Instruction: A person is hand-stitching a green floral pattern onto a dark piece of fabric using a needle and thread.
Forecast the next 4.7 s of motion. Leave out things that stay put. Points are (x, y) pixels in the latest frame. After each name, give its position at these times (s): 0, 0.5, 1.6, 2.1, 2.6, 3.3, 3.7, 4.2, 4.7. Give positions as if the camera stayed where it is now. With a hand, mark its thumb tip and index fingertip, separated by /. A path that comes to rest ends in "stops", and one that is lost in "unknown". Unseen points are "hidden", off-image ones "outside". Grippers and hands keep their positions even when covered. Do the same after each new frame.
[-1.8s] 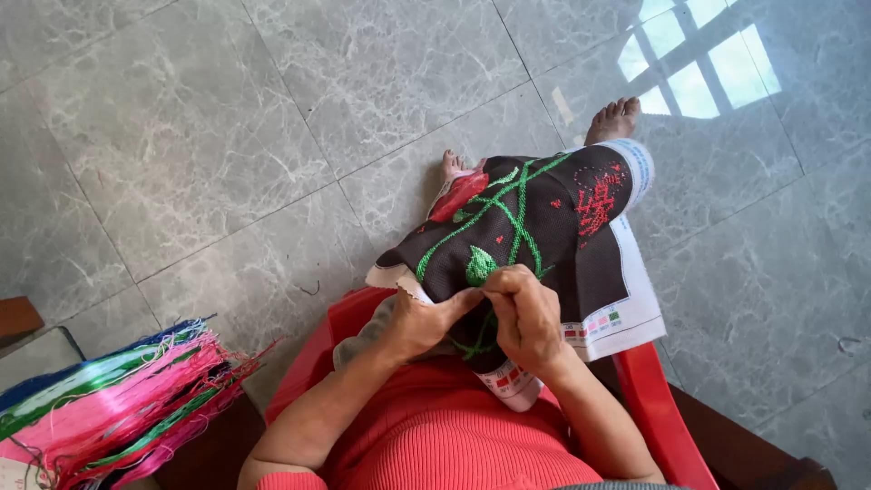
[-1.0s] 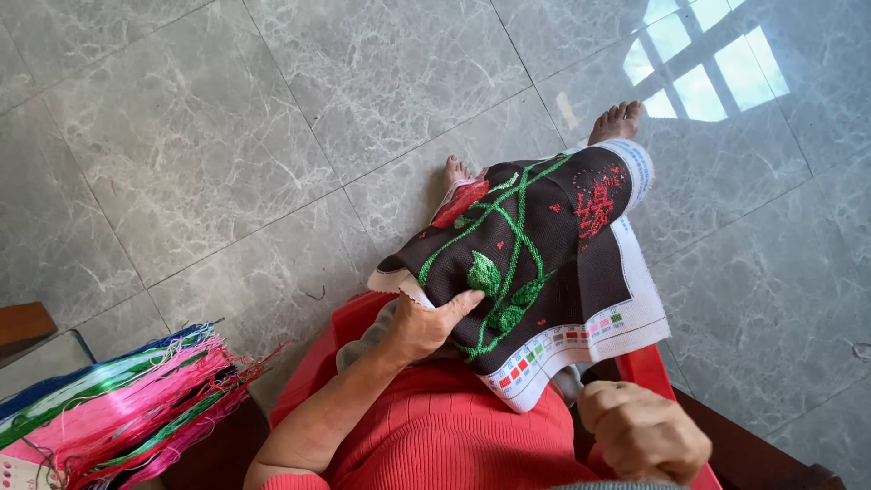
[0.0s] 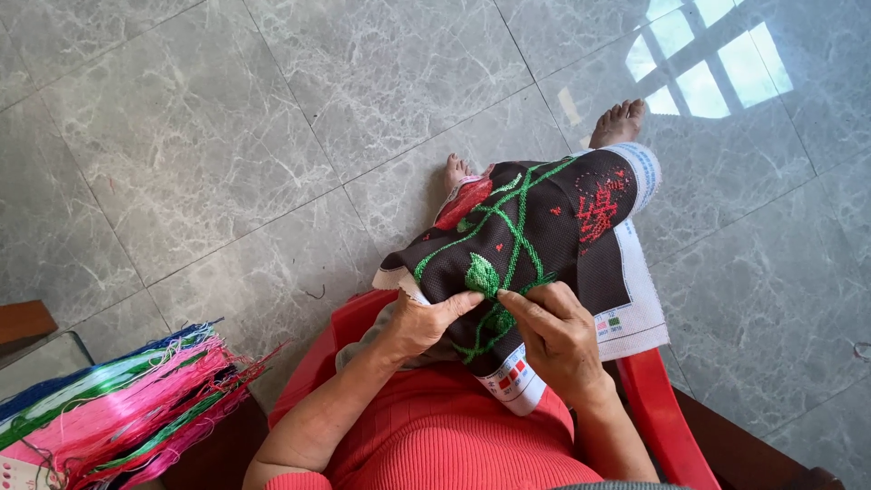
dark embroidered fabric: (528, 255) (528, 254) (527, 253) (525, 255) (525, 257) (524, 264) (523, 262) (519, 258) (504, 278)
left hand: (492, 284)/(479, 259) (495, 284)/(481, 257) (490, 293)/(487, 265) (487, 299)/(486, 273) (497, 307)/(494, 282) (489, 281)/(480, 267) (491, 286)/(482, 271) (490, 274)/(486, 265) (495, 294)/(482, 287)
right hand: (517, 300)/(499, 296) (518, 301)/(498, 299) (517, 303)/(498, 308) (512, 305)/(496, 310) (495, 316)/(497, 311) (470, 332)/(461, 325) (475, 345)/(463, 328) (486, 297)/(475, 300) (490, 308)/(484, 313)

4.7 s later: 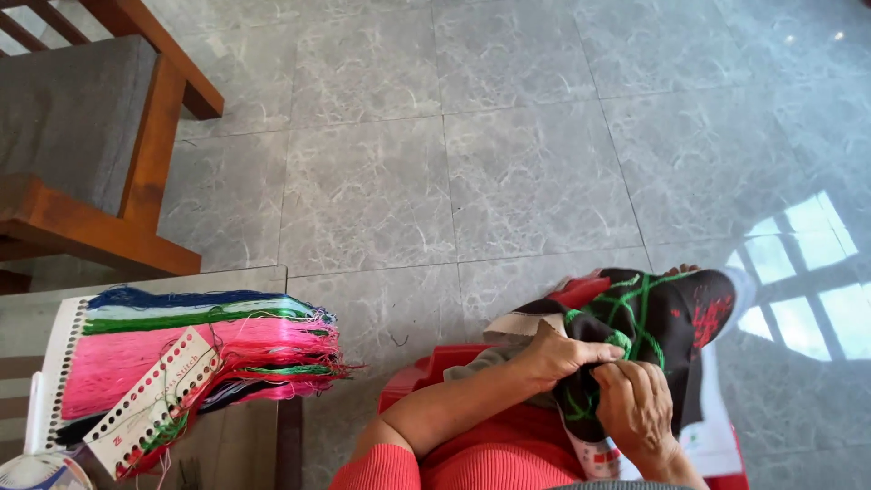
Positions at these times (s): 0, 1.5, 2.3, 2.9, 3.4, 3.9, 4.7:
needle with green thread: hidden (595, 393) hidden hidden (610, 368) stops
left hand: (625, 351)/(615, 342) (608, 352)/(584, 358) (608, 359)/(612, 344) (595, 366)/(594, 343) (602, 358)/(599, 333) stops
right hand: (608, 369)/(601, 373) (563, 407)/(561, 399) (578, 443)/(570, 449) (629, 413)/(611, 403) (622, 383)/(619, 367) stops

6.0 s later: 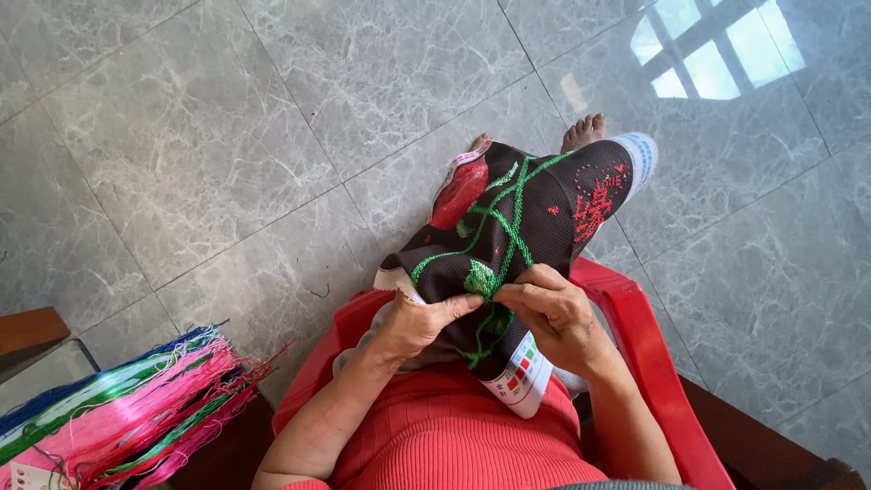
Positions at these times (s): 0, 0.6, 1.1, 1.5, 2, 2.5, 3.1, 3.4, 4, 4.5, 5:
needle with green thread: (490, 298) (489, 300) (489, 301) (491, 301) (491, 302) (495, 306) (487, 330) (491, 350) (486, 377) (497, 301) (496, 301)
left hand: (490, 293)/(479, 262) (494, 282)/(480, 259) (497, 292)/(483, 266) (502, 293)/(491, 266) (496, 288)/(489, 267) (505, 291)/(495, 271) (516, 280)/(498, 265) (491, 293)/(484, 269) (488, 288)/(482, 269) (493, 286)/(475, 259) (490, 290)/(474, 261)
right hand: (508, 297)/(492, 299) (508, 301)/(490, 301) (510, 303)/(493, 305) (506, 300)/(495, 303) (506, 301)/(499, 305) (502, 306)/(502, 304) (477, 347)/(466, 334) (457, 395)/(459, 402) (521, 442)/(504, 444) (511, 314)/(500, 304) (513, 311)/(499, 303)

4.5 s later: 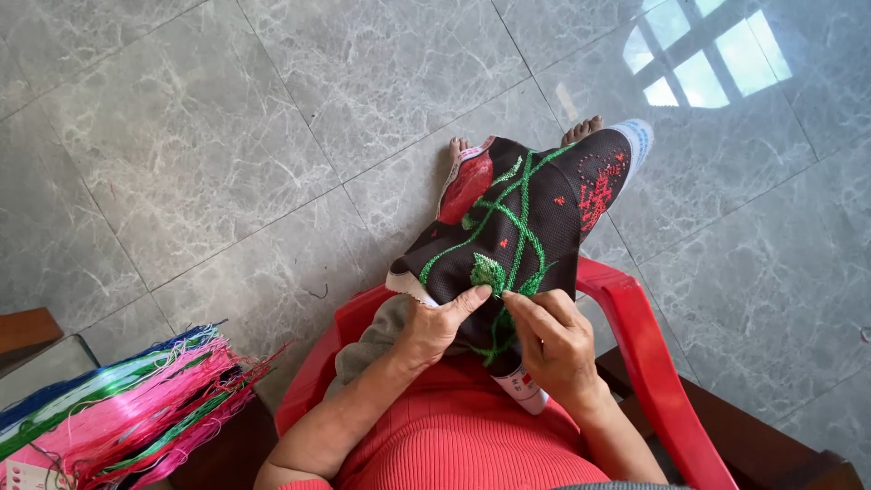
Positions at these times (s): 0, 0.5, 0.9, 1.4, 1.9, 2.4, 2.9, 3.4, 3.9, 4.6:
needle with green thread: (501, 294) (500, 293) (499, 292) (575, 197) (496, 287) (495, 286) (494, 286) (491, 292) (492, 299) (498, 302)
left hand: (497, 278)/(480, 253) (494, 283)/(478, 254) (493, 283)/(477, 253) (490, 285)/(472, 250) (492, 279)/(475, 246) (487, 278)/(469, 245) (489, 279)/(473, 250) (486, 286)/(476, 257) (478, 297)/(480, 269) (494, 297)/(490, 271)
right hand: (514, 306)/(504, 296) (517, 303)/(503, 296) (515, 303)/(502, 297) (592, 198)/(595, 200) (517, 299)/(501, 295) (517, 295)/(501, 291) (521, 295)/(500, 295) (518, 289)/(496, 294) (512, 298)/(501, 301) (525, 298)/(510, 302)

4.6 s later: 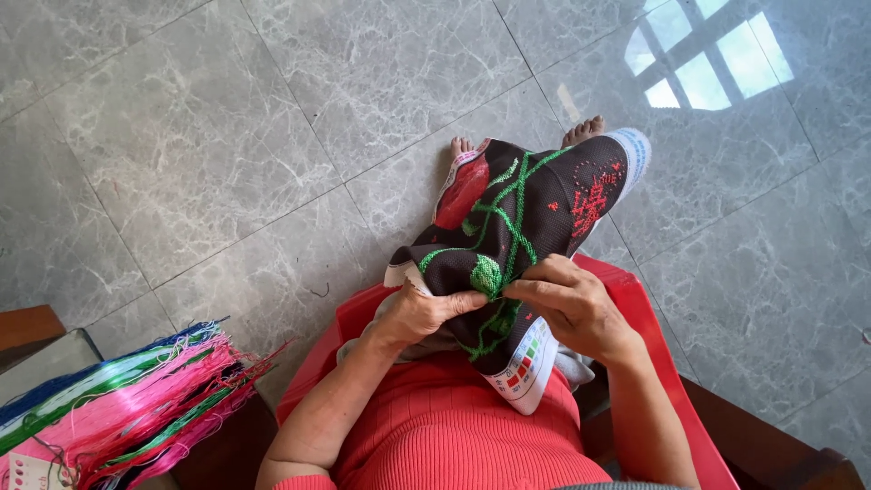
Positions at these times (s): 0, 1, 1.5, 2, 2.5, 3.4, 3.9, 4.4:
needle with green thread: (498, 297) (490, 309) (489, 300) (475, 349) (486, 382) (485, 283) (480, 281) (475, 276)
left hand: (494, 292)/(490, 267) (507, 287)/(488, 265) (493, 292)/(490, 270) (485, 280)/(479, 263) (486, 278)/(478, 254) (481, 275)/(462, 248) (474, 280)/(453, 259) (479, 270)/(454, 275)
right hand: (525, 292)/(510, 297) (489, 332)/(490, 319) (502, 322)/(489, 310) (473, 382)/(462, 376) (511, 466)/(483, 464) (497, 293)/(487, 285) (491, 289)/(483, 286) (488, 282)/(478, 278)

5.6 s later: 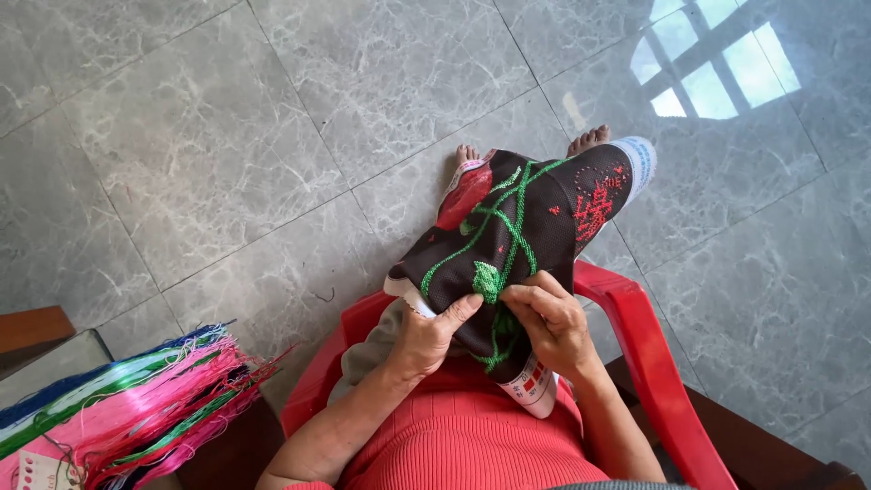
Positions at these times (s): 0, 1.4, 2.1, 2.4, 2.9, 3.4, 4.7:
dark embroidered fabric: (512, 248) (511, 251) (512, 248) (506, 253) (504, 253) (502, 236) (490, 243)
needle with green thread: (499, 297) (499, 302) (495, 327) (493, 338) (470, 377) hidden hidden
left hand: (489, 290)/(474, 263) (496, 304)/(478, 275) (489, 300)/(462, 277) (479, 303)/(465, 287) (467, 291)/(458, 260) (463, 249)/(439, 235) (447, 285)/(437, 288)
right hand: (510, 300)/(501, 300) (509, 301)/(504, 301) (477, 319)/(473, 305) (516, 357)/(505, 353) (479, 434)/(470, 457) (504, 267)/(550, 244) (509, 265)/(527, 229)

